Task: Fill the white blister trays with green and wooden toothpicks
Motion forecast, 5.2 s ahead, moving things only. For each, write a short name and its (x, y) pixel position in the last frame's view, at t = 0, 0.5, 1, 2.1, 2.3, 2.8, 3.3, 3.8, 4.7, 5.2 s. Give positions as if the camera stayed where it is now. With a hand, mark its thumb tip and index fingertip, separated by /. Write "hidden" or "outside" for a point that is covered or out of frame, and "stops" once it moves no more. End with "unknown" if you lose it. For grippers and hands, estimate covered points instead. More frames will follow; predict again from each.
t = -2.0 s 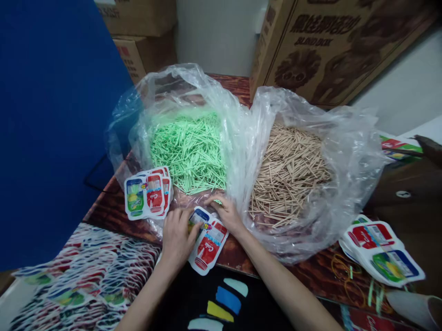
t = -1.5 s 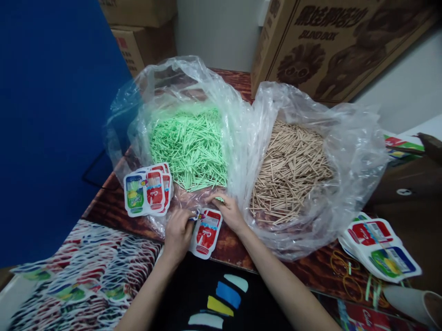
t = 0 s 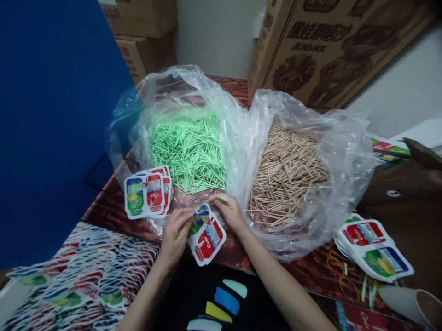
red and green cola pouch: (206, 235) (213, 237) (221, 228) (230, 250) (233, 240) (238, 241) (228, 234) (228, 236) (224, 238) (225, 238)
small bunch of green sticks: (222, 200) (221, 195) (216, 206) hidden hidden hidden hidden hidden hidden hidden
left hand: (194, 218)/(199, 215) (207, 216)/(211, 218) (209, 213)/(211, 208) (229, 245)/(220, 244) (230, 234)/(226, 236) (242, 235)/(236, 228) (232, 227)/(223, 230) (232, 228)/(226, 229) (228, 231)/(222, 232) (230, 232)/(224, 232)
right hand: (213, 199)/(210, 201) (217, 187)/(216, 195) (222, 214)/(211, 206) (232, 229)/(226, 231) (241, 228)/(234, 222) (242, 223)/(253, 239) (292, 215)/(282, 213) (285, 217)/(279, 216) (282, 202)/(280, 204) (281, 204)/(278, 205)

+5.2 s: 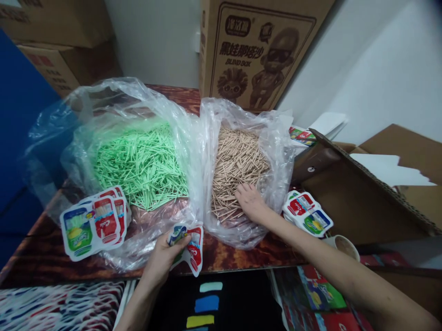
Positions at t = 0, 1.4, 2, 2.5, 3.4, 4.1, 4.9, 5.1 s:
red and green cola pouch: (189, 246) (188, 234) (180, 234) (181, 236) (187, 238) (193, 237) (200, 240) (208, 240)
small bunch of brown sticks: hidden (240, 209) (237, 199) (227, 210) (232, 223) (228, 225) (227, 222) (229, 203)
left hand: (192, 238)/(189, 240) (193, 227)/(187, 229) (185, 225)/(178, 228) (185, 228)/(179, 230) (190, 228)/(183, 231) (194, 230)/(192, 229) (200, 233)/(200, 233) (208, 233)/(207, 236)
right hand: (239, 197)/(237, 198) (239, 211)/(235, 213) (239, 197)/(237, 202) (227, 210)/(227, 210) (228, 221)/(221, 224) (223, 224)/(216, 226) (223, 220)/(217, 221) (232, 196)/(230, 197)

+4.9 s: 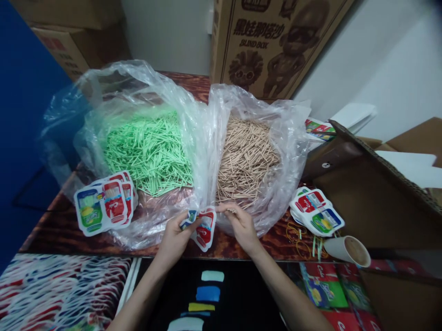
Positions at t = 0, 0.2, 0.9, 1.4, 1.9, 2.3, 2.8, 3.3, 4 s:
red and green cola pouch: (202, 228) (209, 228) (195, 223) (198, 222) (202, 222) (198, 227) (188, 227) (102, 209) (97, 223)
stack of filled cola pouches: (104, 204) (104, 204) (104, 204) (104, 204) (104, 204) (104, 204) (104, 204) (104, 204) (94, 210)
small bunch of brown sticks: (229, 212) (232, 194) (204, 214) hidden hidden hidden hidden hidden hidden
single brown stick: hidden hidden hidden (238, 192) (233, 196) (205, 212) hidden hidden hidden
left hand: (201, 221)/(201, 221) (210, 222)/(208, 224) (197, 219)/(199, 219) (194, 218)/(192, 223) (198, 218)/(195, 226) (198, 220)/(197, 224) (187, 216)/(189, 220) (89, 207)/(84, 201) (94, 217)/(43, 210)
right hand: (225, 210)/(219, 211) (236, 187)/(234, 187) (210, 219)/(203, 216) (242, 195)/(238, 198) (237, 196)/(236, 180) (206, 214)/(200, 208) (194, 220)/(188, 216) (121, 196)/(131, 185) (103, 210)/(113, 195)

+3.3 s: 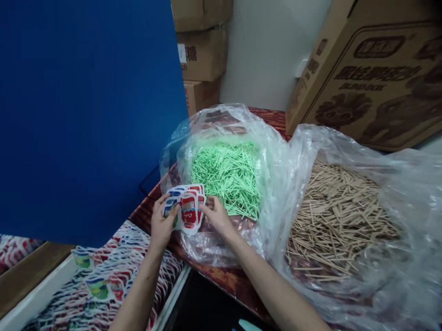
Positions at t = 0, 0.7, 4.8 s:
red and green cola pouch: (184, 211) (178, 221) hidden
stack of filled cola pouches: (186, 195) (178, 209) hidden
left hand: (179, 206)/(175, 200) (177, 215)/(151, 196) unknown
right hand: (199, 206)/(205, 198) (186, 213)/(193, 202) (215, 225)/(209, 235)

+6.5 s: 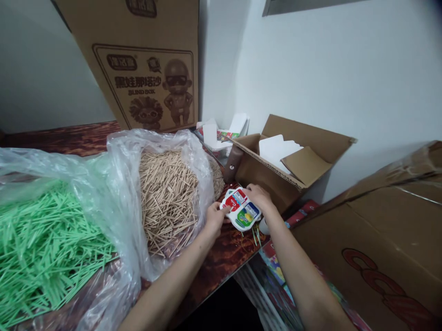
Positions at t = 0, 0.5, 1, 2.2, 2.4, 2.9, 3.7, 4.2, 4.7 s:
stack of empty cola pouches: (240, 209) (220, 235) (184, 283) (168, 275) (167, 276) (115, 307) stops
second stack of empty cola pouches: hidden (242, 206) (234, 204) (118, 172) (114, 177) (104, 182) stops
pile of green sticks in clear plastic bag: (48, 248) (48, 248) (48, 248) (48, 248) (48, 248) (48, 248) (53, 248) (68, 239) (67, 240)
right hand: (244, 191)/(246, 192) (245, 202)/(247, 197) (235, 192)/(236, 188) (121, 160)/(125, 157) (117, 165)/(122, 159) (128, 262)/(119, 248) (30, 306)/(17, 299) outside outside

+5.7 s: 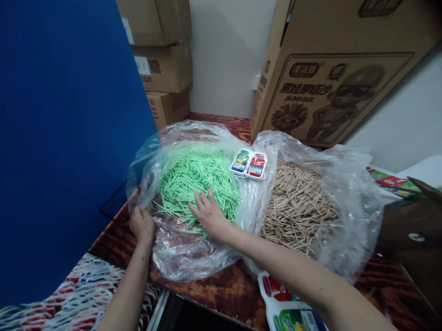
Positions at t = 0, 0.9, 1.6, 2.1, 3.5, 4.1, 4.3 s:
left hand: (144, 207)/(147, 207) (144, 208)/(146, 208) (155, 212)/(142, 202) (194, 254)/(200, 256) (182, 250)/(184, 250) stops
right hand: (198, 212)/(189, 202) (217, 223)/(210, 205) (212, 217)/(200, 204) (215, 214)/(200, 206) (165, 210)/(163, 196) (203, 209)/(192, 202) (202, 215)/(193, 204)

